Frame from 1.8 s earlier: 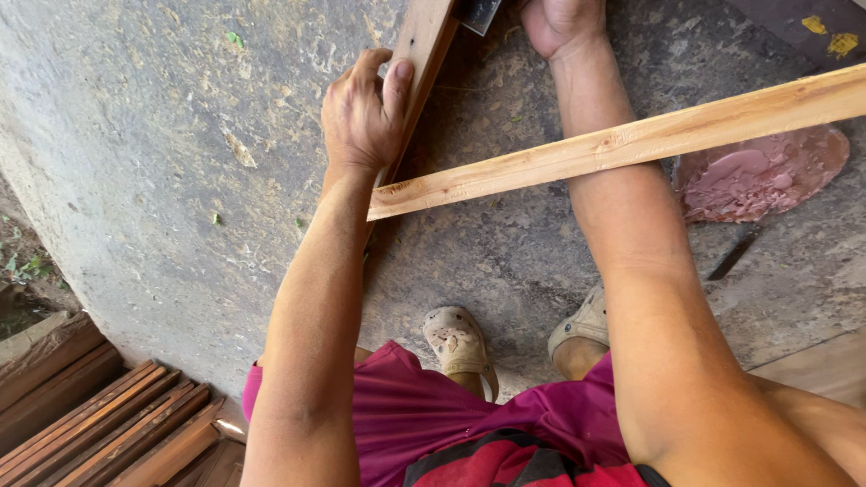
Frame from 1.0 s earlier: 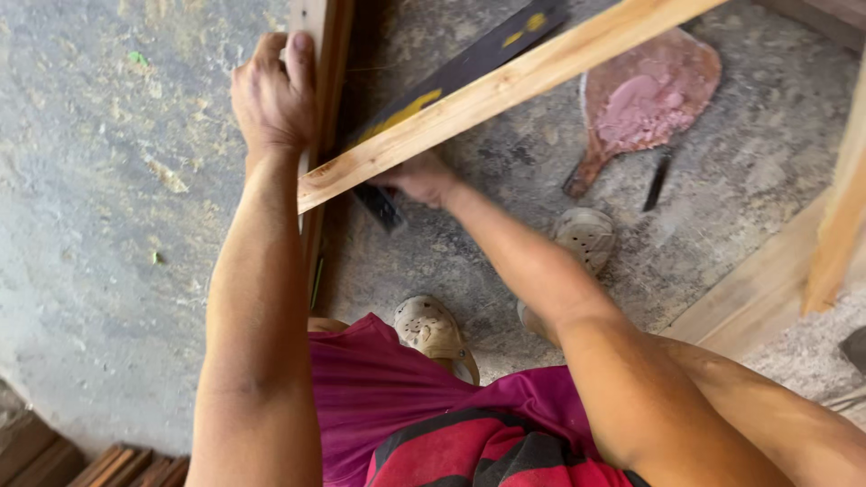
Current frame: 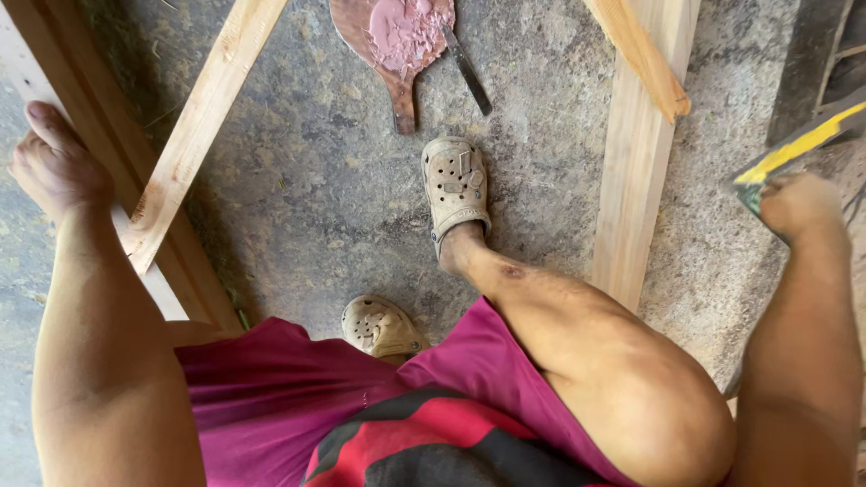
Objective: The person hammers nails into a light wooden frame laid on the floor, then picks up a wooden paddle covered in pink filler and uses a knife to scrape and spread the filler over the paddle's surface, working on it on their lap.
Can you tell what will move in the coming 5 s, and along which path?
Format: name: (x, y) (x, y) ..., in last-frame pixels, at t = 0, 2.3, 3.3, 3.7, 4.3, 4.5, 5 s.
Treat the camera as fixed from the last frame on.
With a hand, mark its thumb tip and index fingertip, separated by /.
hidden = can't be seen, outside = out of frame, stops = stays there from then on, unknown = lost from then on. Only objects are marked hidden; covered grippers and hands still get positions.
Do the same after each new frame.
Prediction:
black try square with yellow paint: (809, 139) (678, 172) stops
wooden paddle with pink filler: (396, 34) (396, 34) (396, 34) (396, 34) (382, 59) (374, 78) (381, 76)
knife with dark handle: (465, 68) (465, 68) (465, 68) (459, 65) (454, 69) (456, 85) (446, 102)
right hand: (745, 186)/(752, 178) (604, 159)/(612, 138) (590, 199)/(596, 200) (473, 101)/(484, 86) (488, 100)/(486, 87) (480, 109)/(474, 100) (466, 125)/(465, 123)

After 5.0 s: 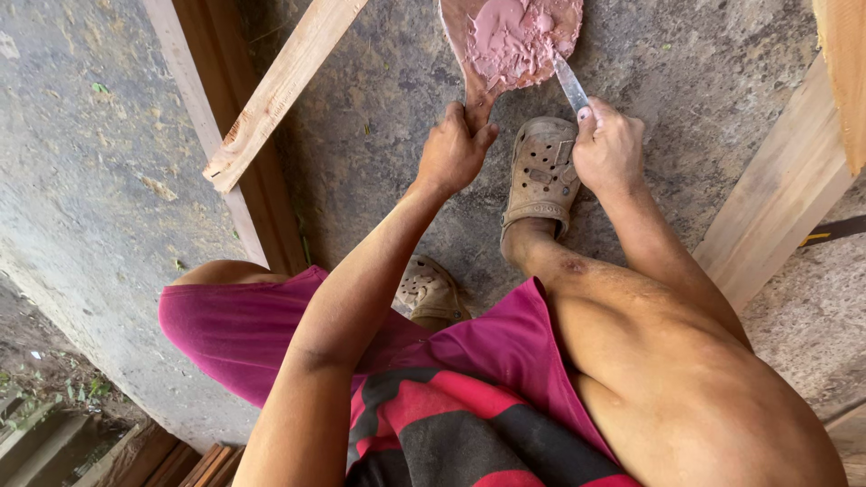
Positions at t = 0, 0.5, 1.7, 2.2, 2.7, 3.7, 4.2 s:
wooden paddle with pink filler: (509, 38) (519, 21) (506, 46) (510, 55) (514, 55) (486, 67) (475, 59)
knife with dark handle: (575, 92) (580, 86) (575, 103) (593, 116) (562, 104) (553, 101) (578, 126)
left hand: (494, 128)/(467, 124) (508, 93)/(507, 98) (480, 101)/(491, 117) (494, 105)/(497, 127) (498, 102)/(512, 122) (462, 112)/(471, 134) (458, 110)/(465, 130)
right hand: (586, 109)/(585, 105) (585, 112)/(585, 108) (591, 127)/(589, 104) (605, 146)/(610, 112) (573, 134)/(577, 122) (562, 123)/(567, 120) (581, 155)/(576, 148)

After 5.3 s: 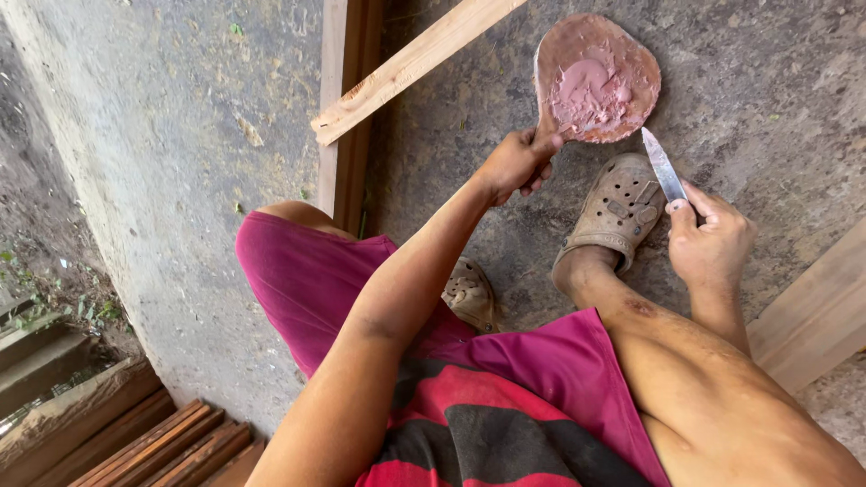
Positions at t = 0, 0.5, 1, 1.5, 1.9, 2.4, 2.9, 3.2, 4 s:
wooden paddle with pink filler: (595, 84) (584, 100) (584, 99) (584, 100) (586, 101) (586, 100) (588, 99) (584, 110) (587, 100)
knife with dark handle: (664, 170) (644, 166) (634, 160) (653, 163) (657, 150) (610, 159) (657, 133) (623, 143) (594, 157)
left hand: (560, 141)/(554, 150) (548, 160)/(537, 157) (551, 161)/(541, 160) (556, 161)/(548, 164) (562, 160)/(554, 164) (566, 169)/(557, 170) (562, 169)/(555, 172) (566, 170)/(556, 176) (570, 159)/(562, 162)
right hand: (680, 201)/(682, 181) (664, 188)/(663, 168) (650, 180)/(647, 164) (665, 185)/(664, 171) (671, 175)/(672, 158) (635, 173)/(631, 156) (682, 160)/(683, 133) (640, 173)/(641, 141) (621, 180)/(615, 146)

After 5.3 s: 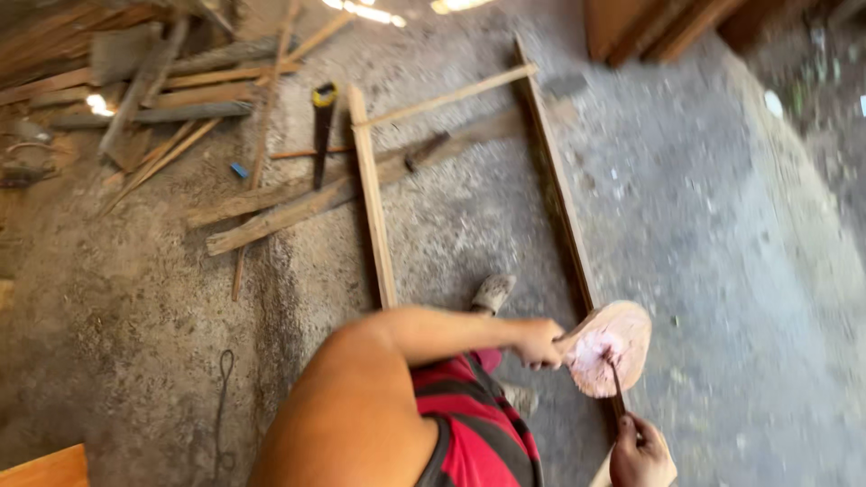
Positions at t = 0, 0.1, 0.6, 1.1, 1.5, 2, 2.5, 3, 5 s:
wooden paddle with pink filler: (608, 349) (575, 318) (437, 156) (388, 47) outside outside outside outside outside
knife with dark handle: (618, 390) (591, 352) (440, 169) (404, 62) outside outside outside outside outside
left hand: (559, 365)/(557, 362) (533, 342)/(530, 340) (431, 211)/(430, 214) (392, 91)/(395, 91) outside/(389, 1) outside outside outside outside
right hand: (628, 413)/(631, 411) (604, 373)/(606, 369) (457, 186)/(456, 182) (422, 66)/(417, 61) outside outside outside outside outside

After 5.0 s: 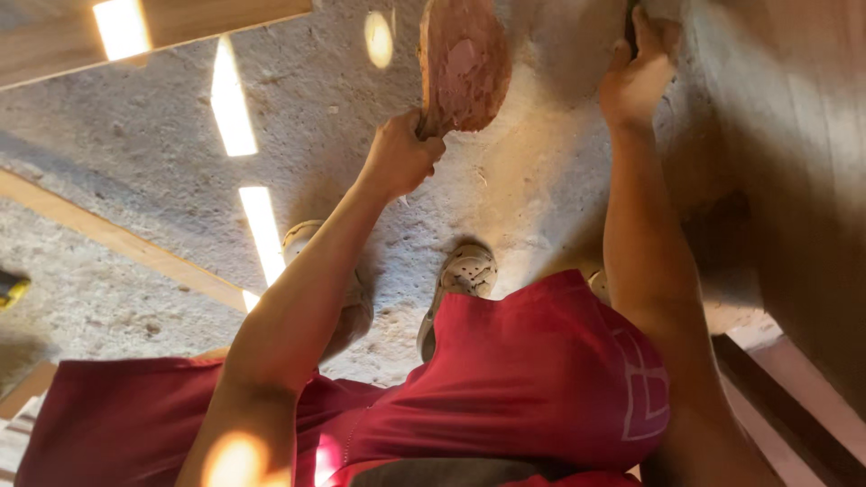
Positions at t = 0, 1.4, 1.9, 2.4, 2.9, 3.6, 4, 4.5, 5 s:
wooden paddle with pink filler: (463, 65) (453, 86) (454, 83) (452, 86) (445, 77) (436, 83) (442, 86) stops
knife with dark handle: (632, 24) hidden hidden (646, 72) (618, 81) (470, 109) (499, 105) (509, 120) (474, 123)
left hand: (446, 133)/(442, 135) (441, 132)/(433, 146) (440, 145)/(432, 136) (435, 151)/(429, 140) (433, 128)/(429, 129) (432, 132)/(423, 131) (427, 124)/(426, 123) (420, 116)/(431, 132) (437, 110)/(450, 135)

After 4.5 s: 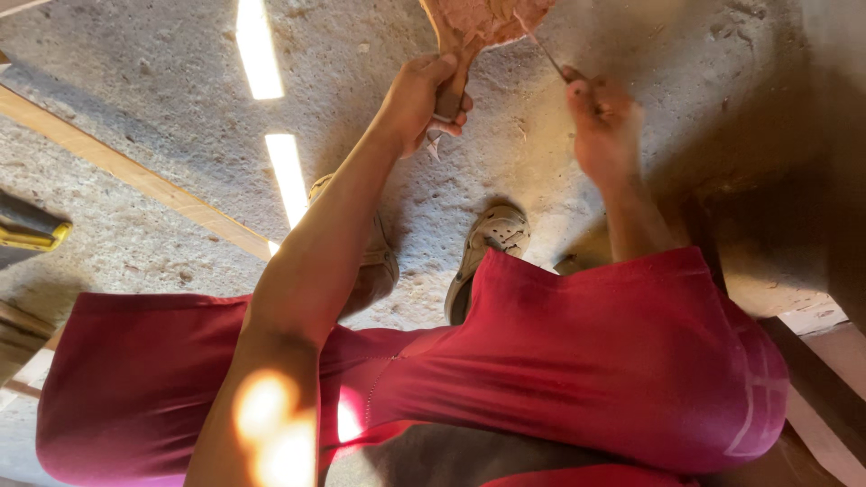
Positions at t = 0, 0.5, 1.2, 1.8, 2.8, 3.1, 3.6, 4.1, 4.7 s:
wooden paddle with pink filler: (483, 18) (483, 22) (482, 18) (483, 36) (475, 27) (475, 37) (474, 28) (474, 39) (479, 18)
knife with dark handle: (552, 61) (512, 63) (526, 57) (550, 78) (540, 60) (522, 67) (501, 56) (504, 60) (507, 64)
left hand: (452, 56)/(463, 75) (470, 46)/(484, 77) (466, 44)/(484, 78) (473, 68)/(485, 96) (452, 78)/(462, 97) (444, 83)/(453, 101) (437, 77)/(445, 90) (437, 73)/(443, 90) (441, 67)/(445, 85)
right hand: (571, 82)/(560, 75) (513, 83)/(497, 88) (533, 86)/(537, 47) (560, 104)/(557, 96) (557, 83)/(552, 48) (528, 83)/(528, 47) (528, 112)/(520, 72) (522, 80)/(519, 82) (523, 100)/(515, 65)

